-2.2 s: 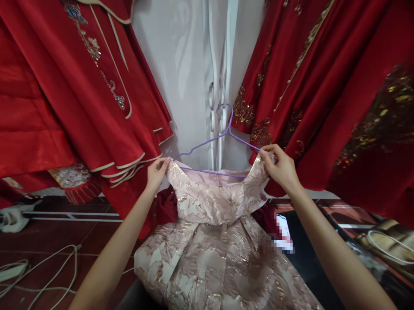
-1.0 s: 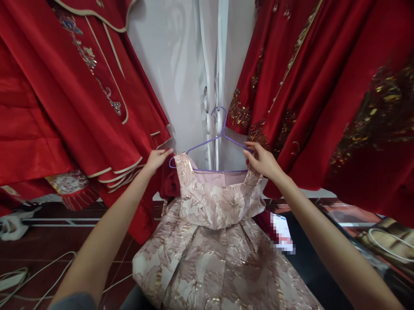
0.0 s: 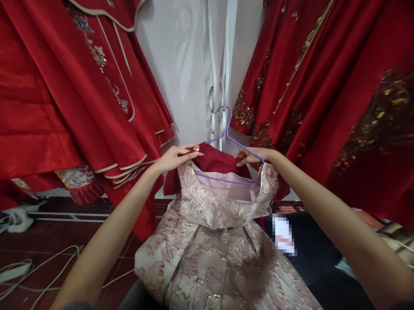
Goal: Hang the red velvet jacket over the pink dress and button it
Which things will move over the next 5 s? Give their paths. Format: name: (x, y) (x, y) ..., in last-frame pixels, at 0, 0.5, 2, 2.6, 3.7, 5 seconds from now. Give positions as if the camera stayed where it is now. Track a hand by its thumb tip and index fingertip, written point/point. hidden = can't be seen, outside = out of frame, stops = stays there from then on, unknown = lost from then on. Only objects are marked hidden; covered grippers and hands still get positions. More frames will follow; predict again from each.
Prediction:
red velvet jacket: (213, 162) (213, 165) (236, 165) (223, 160) (227, 184) (228, 158)
left hand: (197, 155)/(203, 155) (201, 157)/(205, 157) (199, 155)/(202, 155) (158, 142)/(159, 151) (210, 177)/(205, 183) (202, 157)/(204, 159)
right hand: (237, 165)/(235, 162) (246, 170)/(242, 164) (310, 165)/(304, 157) (262, 172)/(264, 162) (228, 181)/(225, 167) (275, 153)/(274, 150)

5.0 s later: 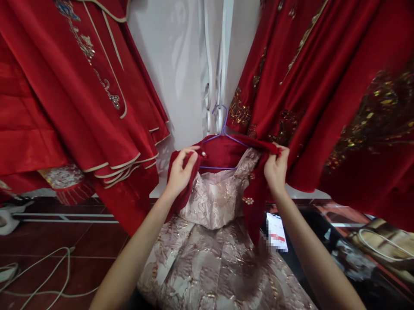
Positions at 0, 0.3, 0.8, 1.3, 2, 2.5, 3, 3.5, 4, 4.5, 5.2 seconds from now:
red velvet jacket: (223, 157) (224, 173) (223, 178) (224, 178) (224, 184) (224, 183) (224, 183) (224, 182) (221, 181) (223, 184) (223, 185)
left hand: (197, 156)/(200, 158) (213, 176)/(213, 177) (219, 178)/(215, 176) (219, 178)/(219, 174) (222, 176)/(220, 174) (221, 176)/(221, 174) (223, 176)/(221, 176) (216, 183)/(220, 179) (200, 207)/(206, 201) (211, 217)/(214, 206) (217, 209)/(213, 205)
right hand: (270, 153)/(269, 149) (233, 171)/(234, 169) (223, 183)/(229, 172) (225, 176)/(228, 171) (225, 173)/(226, 170) (224, 173)/(227, 169) (224, 174)/(227, 169) (228, 185)/(231, 175) (230, 202)/(233, 206) (255, 200)/(250, 203) (215, 207)/(220, 202)

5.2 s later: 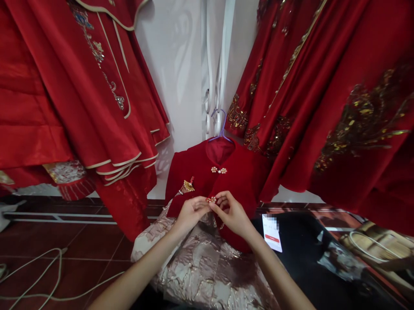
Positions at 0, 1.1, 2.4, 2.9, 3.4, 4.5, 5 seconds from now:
left hand: (214, 206)/(210, 203) (194, 190)/(193, 181) (195, 184)/(195, 181) (182, 205)/(183, 199) (183, 202)/(184, 204) (199, 212)/(200, 209) (197, 212)/(200, 210)
right hand: (212, 204)/(217, 200) (205, 185)/(203, 182) (202, 181)/(198, 179) (214, 201)/(210, 197) (211, 214)/(214, 210) (205, 211)/(205, 208) (206, 210)/(205, 207)

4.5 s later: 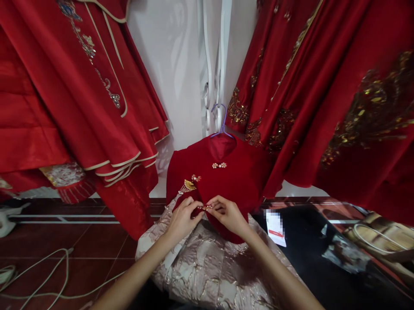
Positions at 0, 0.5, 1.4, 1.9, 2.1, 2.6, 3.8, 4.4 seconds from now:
left hand: (201, 210)/(203, 207) (200, 211)/(203, 209) (199, 213)/(204, 210) (198, 206)/(200, 203) (204, 213)/(205, 208) (202, 213)/(203, 213) (197, 184)/(198, 184) (196, 180)/(198, 181)
right hand: (208, 209)/(208, 206) (209, 208)/(208, 205) (207, 209)/(205, 209) (224, 196)/(222, 193) (217, 204)/(214, 201) (209, 215)/(210, 212) (219, 211)/(224, 207) (219, 214)/(222, 209)

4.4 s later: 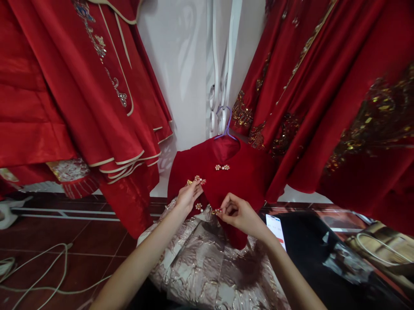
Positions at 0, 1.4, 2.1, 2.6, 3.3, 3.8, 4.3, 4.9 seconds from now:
pink brocade dress: (213, 260) (213, 260) (213, 260) (213, 260) (213, 260) (213, 260) (213, 260) (234, 252)
red velvet jacket: (223, 184) (227, 187) (226, 189) (226, 188) (227, 156) (226, 155) (227, 172) (177, 194)
left hand: (199, 181)/(200, 182) (228, 171)/(228, 171) (228, 175)/(229, 173) (227, 169)/(227, 170) (190, 161)/(193, 145) (180, 149)/(179, 146) (169, 178)/(167, 178) (188, 150)/(189, 152)
right hand: (221, 216)/(224, 211) (239, 234)/(237, 226) (232, 238)/(228, 231) (236, 172)/(232, 167) (240, 162)/(255, 156) (252, 161)/(262, 147) (255, 172)/(264, 173) (257, 175)/(262, 165)

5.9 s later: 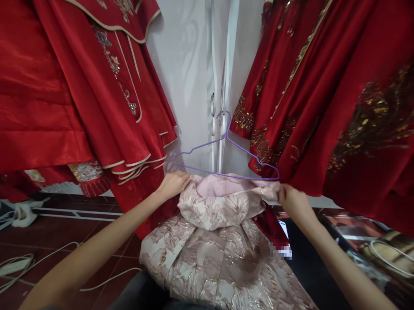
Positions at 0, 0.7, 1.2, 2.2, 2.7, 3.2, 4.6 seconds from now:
left hand: (192, 179)/(189, 180) (231, 186)/(231, 188) (232, 186)/(232, 190) (232, 183)/(233, 187) (175, 165)/(174, 165) (176, 166)/(176, 168) unknown
right hand: (275, 190)/(270, 191) (283, 185)/(278, 183) (311, 187)/(308, 185) (263, 162)/(259, 162) (263, 158)/(263, 164) (264, 157)/(264, 164) (256, 155)/(255, 157)

